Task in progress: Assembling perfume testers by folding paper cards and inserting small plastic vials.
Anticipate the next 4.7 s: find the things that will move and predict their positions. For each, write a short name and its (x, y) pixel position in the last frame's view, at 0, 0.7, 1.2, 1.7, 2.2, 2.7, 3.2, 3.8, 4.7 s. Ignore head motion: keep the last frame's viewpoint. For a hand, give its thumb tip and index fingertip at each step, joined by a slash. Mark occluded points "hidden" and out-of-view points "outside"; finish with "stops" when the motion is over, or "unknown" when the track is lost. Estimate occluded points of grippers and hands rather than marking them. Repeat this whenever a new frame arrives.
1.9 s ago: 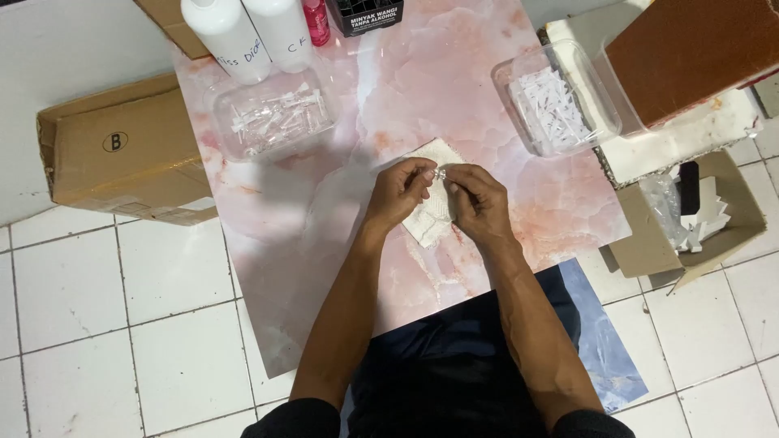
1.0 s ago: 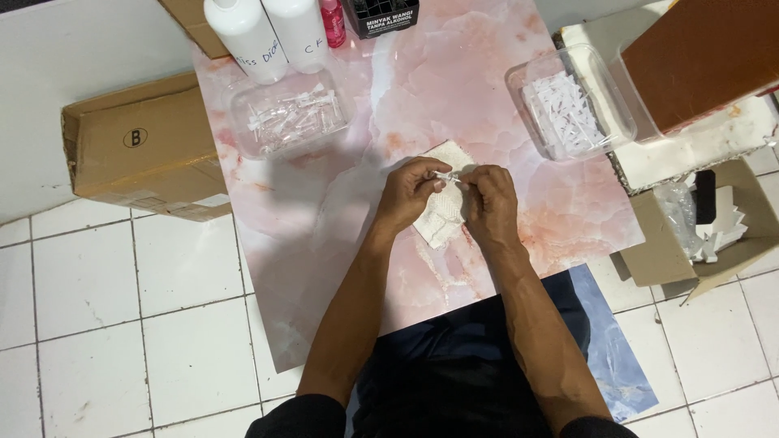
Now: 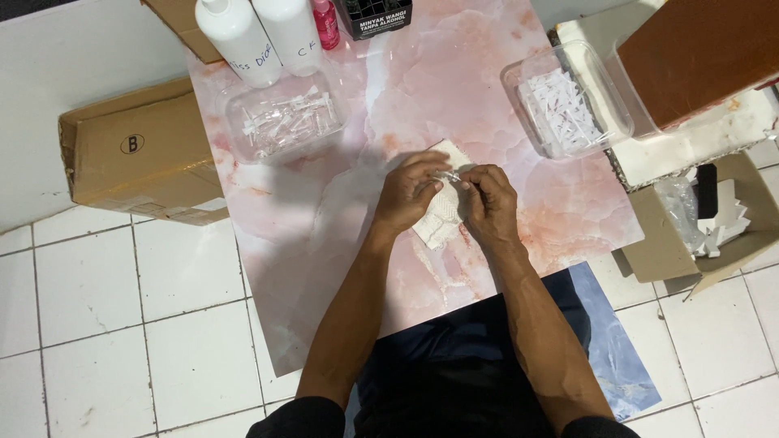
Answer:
left hand: (439, 181)/(449, 166) (441, 172)/(440, 150) (429, 168)/(430, 154) (438, 168)/(433, 175) (435, 171)/(439, 156) (443, 168)/(438, 177) (439, 172)/(442, 164) stops

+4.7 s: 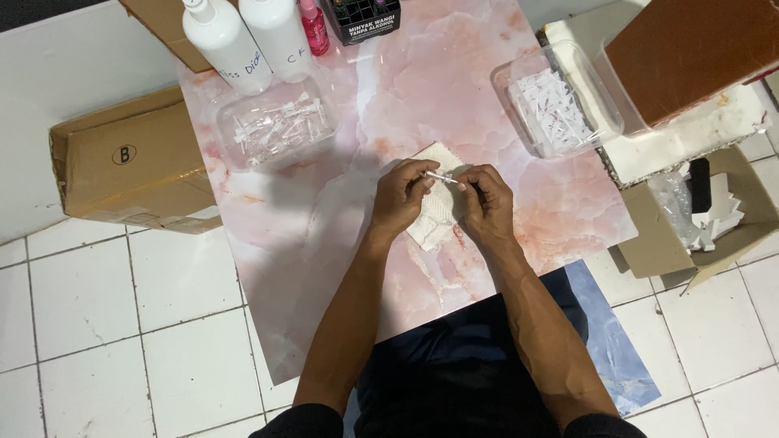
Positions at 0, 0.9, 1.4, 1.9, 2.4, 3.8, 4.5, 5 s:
white plastic stopper wand: (447, 179) (452, 178) (445, 186) (457, 176) (471, 172) (455, 172) (464, 158) (461, 160)
left hand: (429, 175)/(437, 165) (423, 168)/(428, 166) (436, 174)/(435, 170) (432, 179)/(436, 166) (420, 169)/(423, 157) (435, 178)/(426, 159) (433, 187)/(431, 174) (434, 189)/(431, 159)
right hand: (459, 178)/(455, 181) (464, 178)/(460, 180) (453, 185)/(448, 188) (469, 176)/(463, 177) (478, 171)/(472, 172) (457, 177)/(455, 176) (473, 174)/(475, 172) (467, 175)/(471, 173)

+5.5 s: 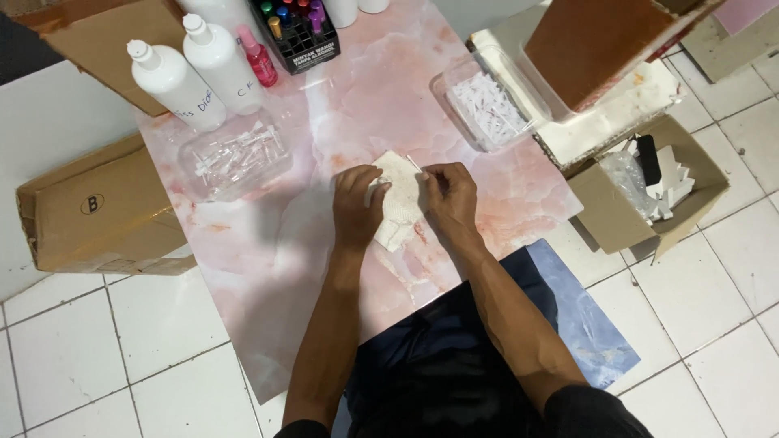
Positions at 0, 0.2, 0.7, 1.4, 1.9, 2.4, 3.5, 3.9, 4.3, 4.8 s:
white plastic stopper wand: hidden hidden hidden hidden hidden (449, 122) (409, 165) (400, 168) (415, 163) (404, 171)
left hand: (389, 183)/(381, 171) (398, 179)/(396, 170) (479, 137)/(482, 130) (494, 136)/(487, 130) (471, 124)/(473, 109) (374, 140)/(368, 144) (406, 197)/(377, 168) (402, 197)/(381, 178) (405, 194)/(380, 179) (395, 192)/(385, 179)
right hand: (424, 172)/(423, 172) (435, 178)/(435, 177) (501, 124)/(501, 121) (486, 128)/(478, 118) (503, 96)/(494, 92) (452, 117)/(443, 105) (405, 164)/(410, 155) (402, 169)/(407, 163) (429, 155)/(432, 152) (402, 170)/(407, 162)

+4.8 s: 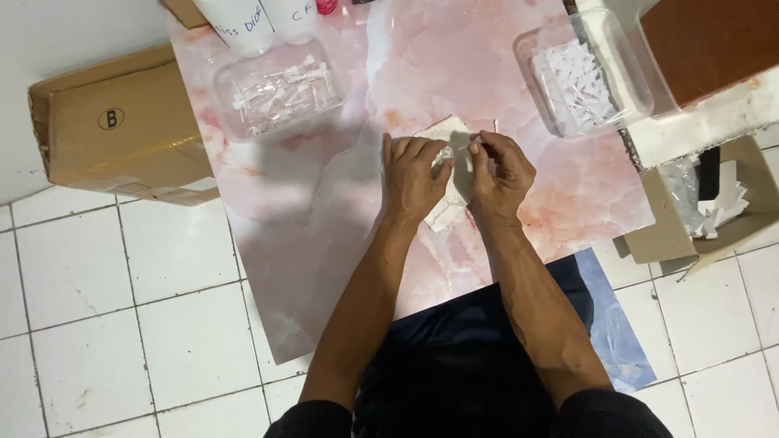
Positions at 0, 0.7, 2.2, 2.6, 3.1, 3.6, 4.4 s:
white plastic stopper wand: (475, 144) (453, 143) (451, 147) stops
right hand: (473, 142)/(481, 133) (455, 147)/(456, 145) (452, 149)/(452, 136) (447, 149)/(443, 143) (455, 151)/(447, 146) (443, 150)/(443, 144) (474, 145)/(460, 135)

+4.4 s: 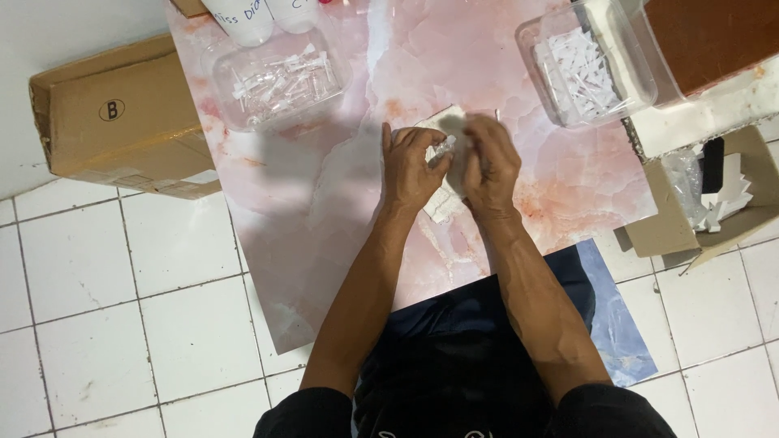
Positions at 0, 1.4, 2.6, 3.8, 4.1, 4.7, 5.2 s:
white plastic stopper wand: (449, 141) (450, 140) (447, 137) hidden hidden (458, 132) (460, 129)
left hand: (448, 159)/(444, 140) (441, 158)/(442, 142) (437, 163)/(442, 142) (443, 159)/(449, 140) (447, 158)/(448, 133) (450, 148)/(451, 128) (450, 144)/(446, 118)
right hand: (475, 133)/(461, 123) (445, 141)/(449, 133) (445, 138)/(443, 138) (445, 137)/(443, 141) (447, 140)/(446, 139) (472, 133)/(462, 118) (466, 130)/(460, 119)

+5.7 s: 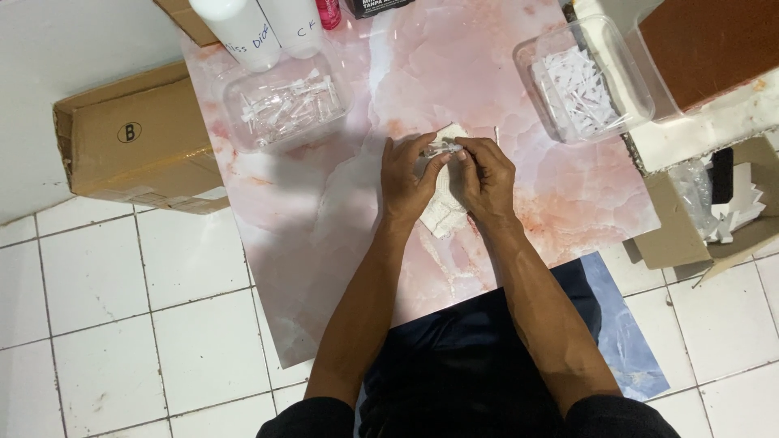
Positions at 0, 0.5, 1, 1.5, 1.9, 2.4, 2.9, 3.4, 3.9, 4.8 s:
small clear tester vial: (439, 150) (443, 155) (443, 162) (438, 163) (438, 167) (439, 164) (439, 167) (441, 164) (440, 165) (430, 163)
left hand: (451, 154)/(436, 133) (452, 163)/(445, 143) (450, 168)/(447, 151) (445, 174)/(443, 154) (448, 168)/(446, 160) (447, 170)/(445, 152) (448, 168)/(448, 157) (445, 173)/(450, 154) (448, 175)/(447, 148) (440, 167)/(438, 146)
right hand: (460, 148)/(452, 139) (467, 148)/(465, 137) (458, 153)/(453, 151) (446, 157)/(449, 150) (445, 155)/(447, 153) (449, 153)/(449, 158) (448, 153)/(448, 158) (447, 154)/(446, 160) (446, 161)/(447, 162) (445, 156)/(448, 143)

